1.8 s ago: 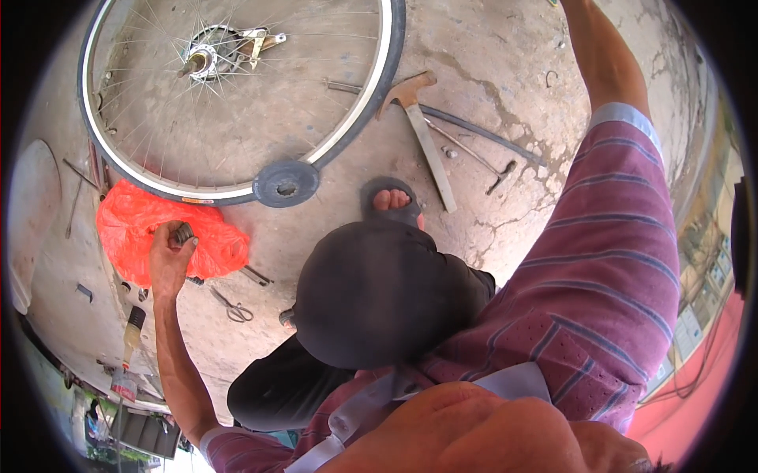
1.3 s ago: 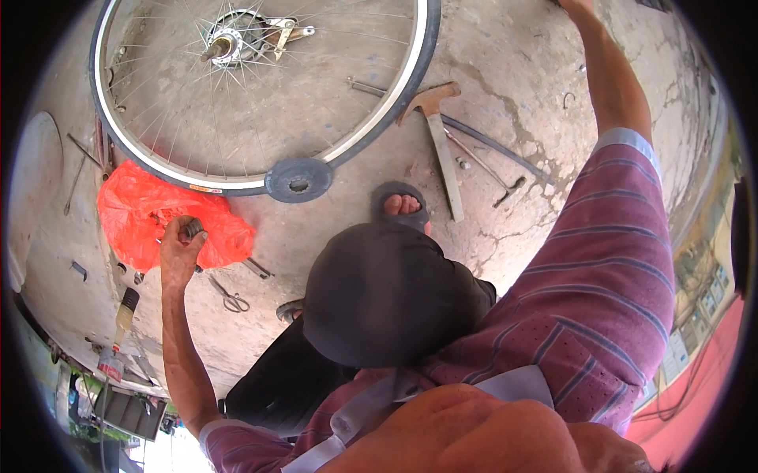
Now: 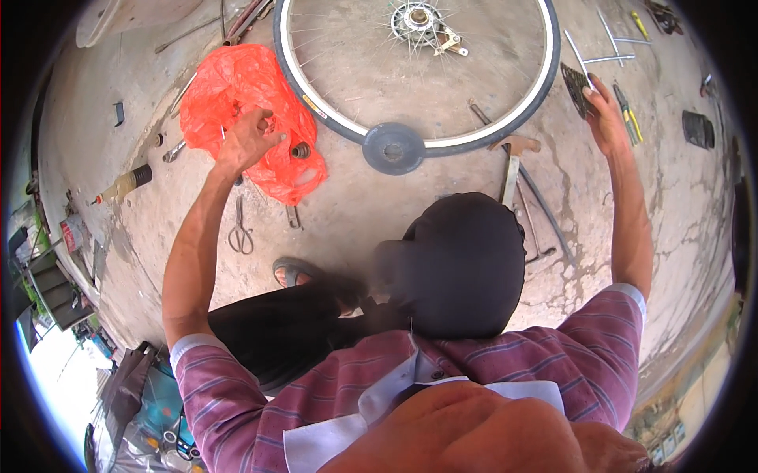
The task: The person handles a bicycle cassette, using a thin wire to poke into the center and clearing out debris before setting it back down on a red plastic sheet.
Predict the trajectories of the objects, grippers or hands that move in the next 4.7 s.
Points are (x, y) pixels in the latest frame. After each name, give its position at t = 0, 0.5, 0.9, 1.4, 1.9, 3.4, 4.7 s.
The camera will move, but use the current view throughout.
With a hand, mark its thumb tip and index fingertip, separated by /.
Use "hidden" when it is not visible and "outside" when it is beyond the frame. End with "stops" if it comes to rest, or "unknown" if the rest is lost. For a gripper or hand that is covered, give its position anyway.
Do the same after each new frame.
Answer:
bicycle cassette sprocket cluster: (578, 91) (295, 140) (226, 180) (204, 190) (195, 189) (138, 180) (124, 181)
cylindrical metal freewheel core: (301, 150) (301, 150) (301, 150) (301, 150) (301, 150) (160, 161) (127, 170)
left hand: (280, 136)/(267, 115) (254, 186)/(267, 100) (222, 212)/(237, 147) (213, 216)/(225, 164) (196, 217)/(208, 162) (139, 206)/(146, 152) (121, 204)/(131, 150)
right hand: (586, 88)/(586, 75) (287, 156)/(263, 87) (210, 205)/(202, 154) (191, 218)/(196, 192) (265, 125)/(272, 114) (151, 156)/(159, 153) (137, 166)/(137, 152)

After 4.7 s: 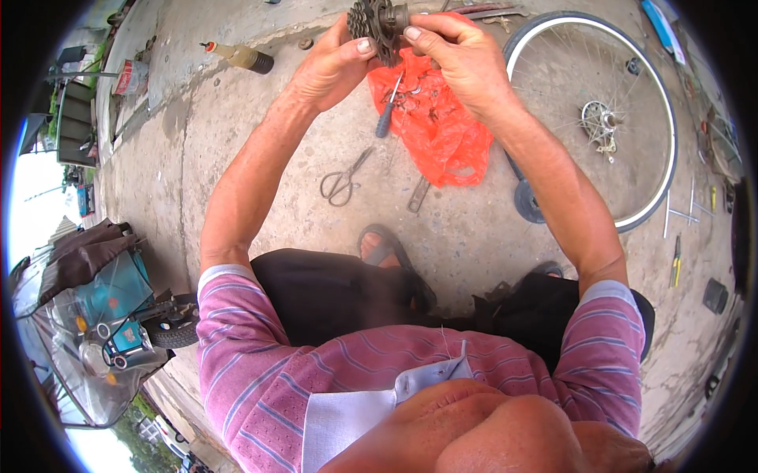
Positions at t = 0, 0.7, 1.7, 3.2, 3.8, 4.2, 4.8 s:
bicycle cassette sprocket cluster: (373, 28) (375, 30) (376, 22) (368, 23) (416, 34) (439, 35) (450, 33)
left hand: (366, 41)/(392, 14) (371, 51)/(392, 16) (399, 75)/outside (386, 79)/outside (408, 76)/outside (421, 69)/outside (429, 73)/outside
right hand: (409, 32)/(405, 22) (396, 41)/(398, 25) (410, 27)/(401, 25) (406, 27)/(395, 23) (456, 15)/(415, 7) (490, 16)/outside (499, 17)/outside

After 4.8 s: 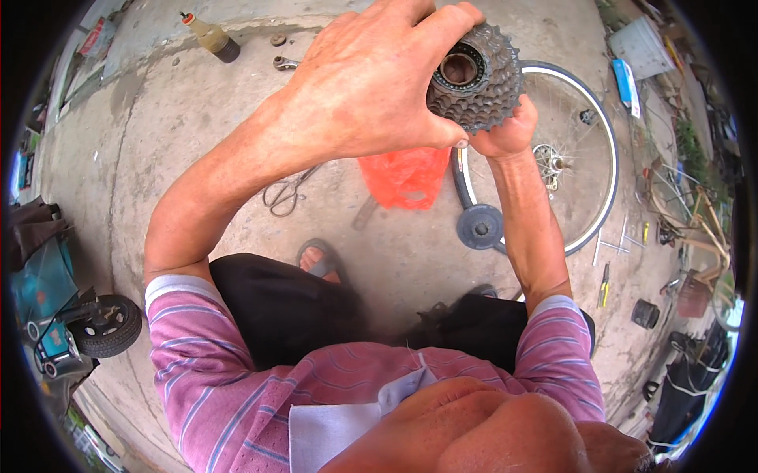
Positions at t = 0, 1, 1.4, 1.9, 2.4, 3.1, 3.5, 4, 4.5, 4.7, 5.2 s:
bicycle cassette sprocket cluster: (475, 77) (453, 40) (412, 41) (411, 38) (457, 49) (476, 65) (473, 61) (477, 84) (544, 174) (556, 186) (571, 189)
left hand: (454, 110)/(468, 8) (453, 112)/outside (395, 83)/(418, 13) (391, 60)/(427, 23) (469, 93)/outside (457, 105)/(473, 2) (458, 105)/(477, 3) (402, 63)/(393, 23) (372, 122)/(379, 115) (369, 105)/(371, 95) (368, 98)/(365, 91)
right hand: (513, 71)/(467, 38) (467, 68)/(460, 53) (439, 65)/(438, 49) (439, 67)/(431, 47) (482, 65)/(441, 27) (516, 71)/(479, 33) (528, 68)/(477, 34) (521, 59)/(479, 34) (581, 162)/(546, 147) (595, 178)/(559, 158) (608, 183)/(574, 161)

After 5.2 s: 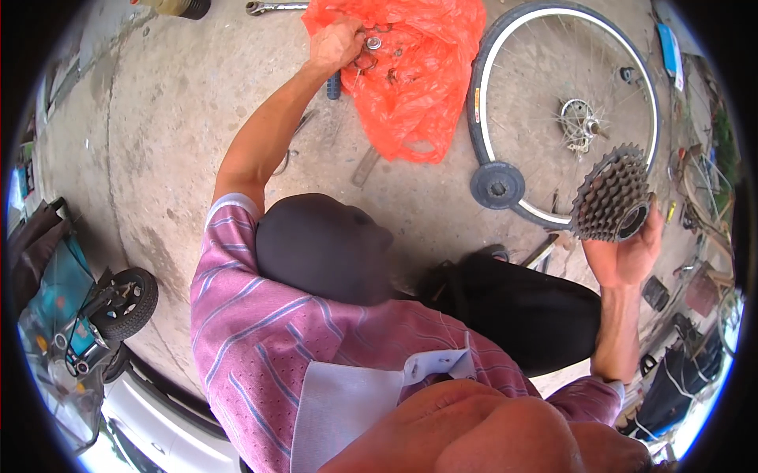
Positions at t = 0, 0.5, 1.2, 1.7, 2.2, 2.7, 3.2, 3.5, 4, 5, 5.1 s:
bicycle cassette sprocket cluster: (611, 195) (608, 201) (591, 191) (586, 177) (604, 197) (608, 204) (594, 183) (594, 182) (601, 175) (598, 168) (598, 169)
thin metal shim ring: hidden hidden hidden (496, 52) (617, 215) (619, 216) (597, 182) (611, 206) (610, 179) hidden hidden
left hand: (362, 34)/(358, 25) (368, 38)/(365, 30) (358, 40)/(361, 39) (478, 37)/(482, 27) (614, 209)/(626, 195) (615, 197)/(634, 201) (605, 153)/(639, 154) (575, 205)/(623, 180) (572, 201)/(618, 178) (370, 32)/(376, 22) (370, 29)/(377, 19)
right hand: (657, 203)/(624, 162) (658, 209)/(624, 170) (641, 195)/(610, 163) (638, 183)/(609, 157) (644, 196)/(616, 170) (642, 195)/(618, 172) (637, 185)/(611, 159) (637, 184)/(609, 159) (634, 173)/(605, 143) (646, 183)/(623, 155) (647, 183)/(623, 154)

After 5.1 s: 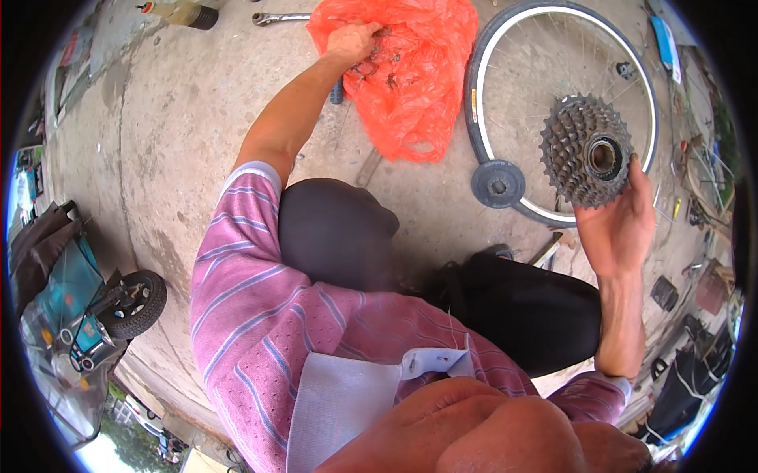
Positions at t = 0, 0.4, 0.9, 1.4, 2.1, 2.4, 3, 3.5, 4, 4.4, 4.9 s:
bicycle cassette sprocket cluster: (587, 151) (584, 149) (567, 143) (574, 148) (579, 147) (578, 145) (578, 149) (561, 140) (576, 155) stops
thin metal shim ring: hidden hidden hidden hidden hidden hidden (350, 54) (394, 27) (585, 157) (588, 162) (580, 161)
left hand: (371, 37)/(377, 27) (366, 30)/(366, 25) (381, 11)/(380, 10) (386, 9)/(389, 7) (344, 47)/(344, 45) (351, 52)/(350, 49) (338, 54)/(337, 49) (397, 19)/(395, 23) (568, 150)/(566, 137) (578, 153)/(577, 137) (573, 145)/(577, 124)
right hand: (638, 161)/(610, 133) (635, 159)/(607, 131) (624, 151)/(593, 124) (631, 159)/(600, 133) (633, 159)/(606, 131) (632, 156)/(604, 128) (634, 160)/(604, 132) (619, 147)/(584, 125) (624, 155)/(587, 129) (626, 158)/(591, 134) (620, 157)/(583, 130)

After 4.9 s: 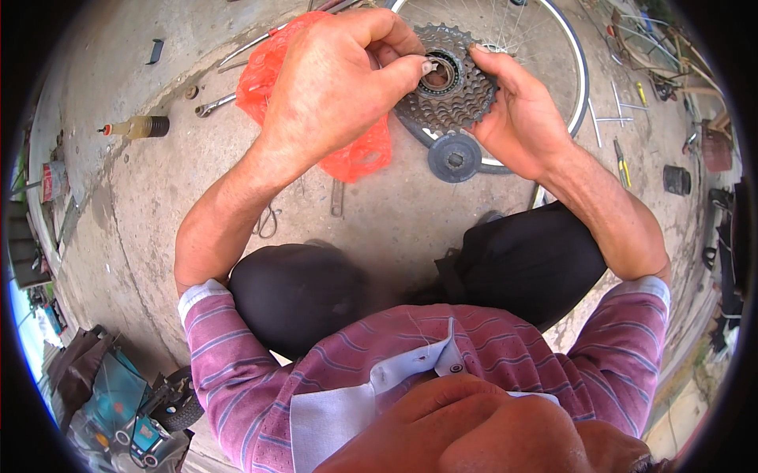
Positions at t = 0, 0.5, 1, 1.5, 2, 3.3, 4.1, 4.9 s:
left hand: (419, 66)/(414, 50) (416, 64)/(413, 44) (409, 61)/(416, 47) (402, 89)/(413, 72) (418, 98)/(430, 66) (416, 110)/(427, 58) (418, 113)/(427, 61) (417, 105)/(420, 46)

